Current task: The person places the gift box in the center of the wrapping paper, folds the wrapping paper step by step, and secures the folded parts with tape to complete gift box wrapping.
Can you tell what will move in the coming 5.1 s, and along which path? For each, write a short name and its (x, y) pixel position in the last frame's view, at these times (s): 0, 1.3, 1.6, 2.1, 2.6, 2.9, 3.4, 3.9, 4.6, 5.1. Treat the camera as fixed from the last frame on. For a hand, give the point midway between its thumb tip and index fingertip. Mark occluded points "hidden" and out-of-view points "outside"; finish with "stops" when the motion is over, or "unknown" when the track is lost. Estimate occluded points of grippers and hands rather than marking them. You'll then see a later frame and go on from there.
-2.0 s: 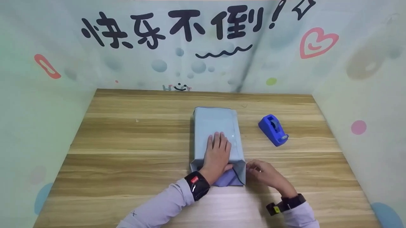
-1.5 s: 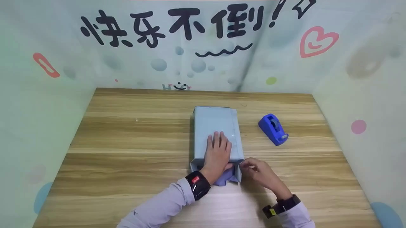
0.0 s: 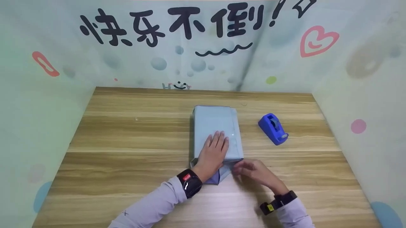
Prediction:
left hand: (224, 146) (200, 145) (192, 157) (195, 166) (201, 161) (210, 163) (207, 165) (210, 167) (213, 175) (201, 164)
right hand: (236, 164) (220, 146) stops

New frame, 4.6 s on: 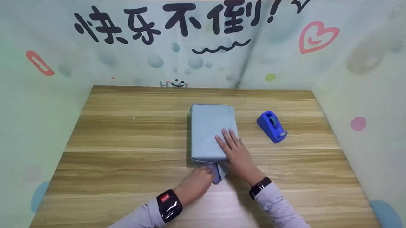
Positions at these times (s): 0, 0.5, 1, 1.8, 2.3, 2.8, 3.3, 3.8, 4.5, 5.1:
left hand: (210, 174) (198, 163) (204, 164) (206, 162) (206, 162) (198, 149) (200, 150) (207, 150) stops
right hand: (218, 144) (217, 144) (218, 144) (221, 147) (222, 159) (223, 155) (222, 157) (223, 150) (258, 129) (279, 128)

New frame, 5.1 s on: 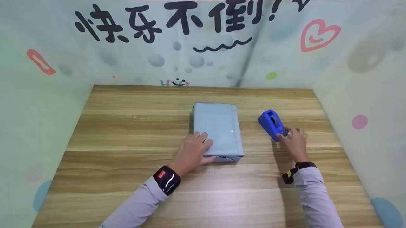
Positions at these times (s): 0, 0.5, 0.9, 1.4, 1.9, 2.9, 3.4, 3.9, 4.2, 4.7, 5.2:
piece of clear tape: hidden hidden hidden (279, 123) (283, 132) (287, 134) (268, 136) (220, 156) (219, 156) hidden hidden
right hand: (281, 126) (280, 127) (280, 127) (281, 121) (289, 122) (288, 131) (267, 129) (221, 151) (220, 149) stops

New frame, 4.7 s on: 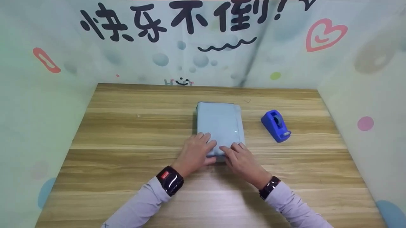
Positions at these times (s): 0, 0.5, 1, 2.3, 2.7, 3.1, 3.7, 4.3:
gift box in light blue wrapping paper: (220, 131) (220, 131) (220, 131) (225, 140) (227, 153) stops
left hand: (214, 146) (215, 147) (215, 147) (201, 147) (203, 158) (209, 143) (209, 140) (207, 136)
right hand: (222, 147) (224, 146) (229, 138) (242, 148) (239, 160) (239, 161) (244, 144) (248, 140)

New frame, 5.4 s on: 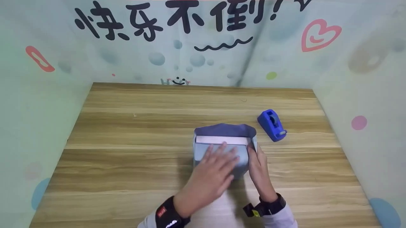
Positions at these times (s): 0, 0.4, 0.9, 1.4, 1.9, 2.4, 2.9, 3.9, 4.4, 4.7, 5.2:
right hand: (247, 144) (247, 143) (258, 118) (251, 147) (244, 148) (241, 137) (242, 126) (240, 144) stops

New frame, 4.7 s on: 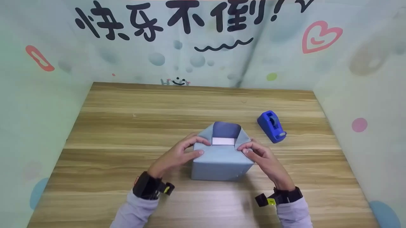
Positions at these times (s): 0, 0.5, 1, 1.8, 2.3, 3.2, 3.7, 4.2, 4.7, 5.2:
piece of clear tape: hidden hidden hidden hidden hidden hidden hidden (280, 125) (283, 135) (283, 136)
left hand: (206, 144) (203, 144) (205, 141) (205, 142) (209, 153) stops
right hand: (241, 146) (240, 146) (238, 143) (241, 146) (238, 151) (279, 129) (277, 127) (282, 120) (288, 128) (283, 132)

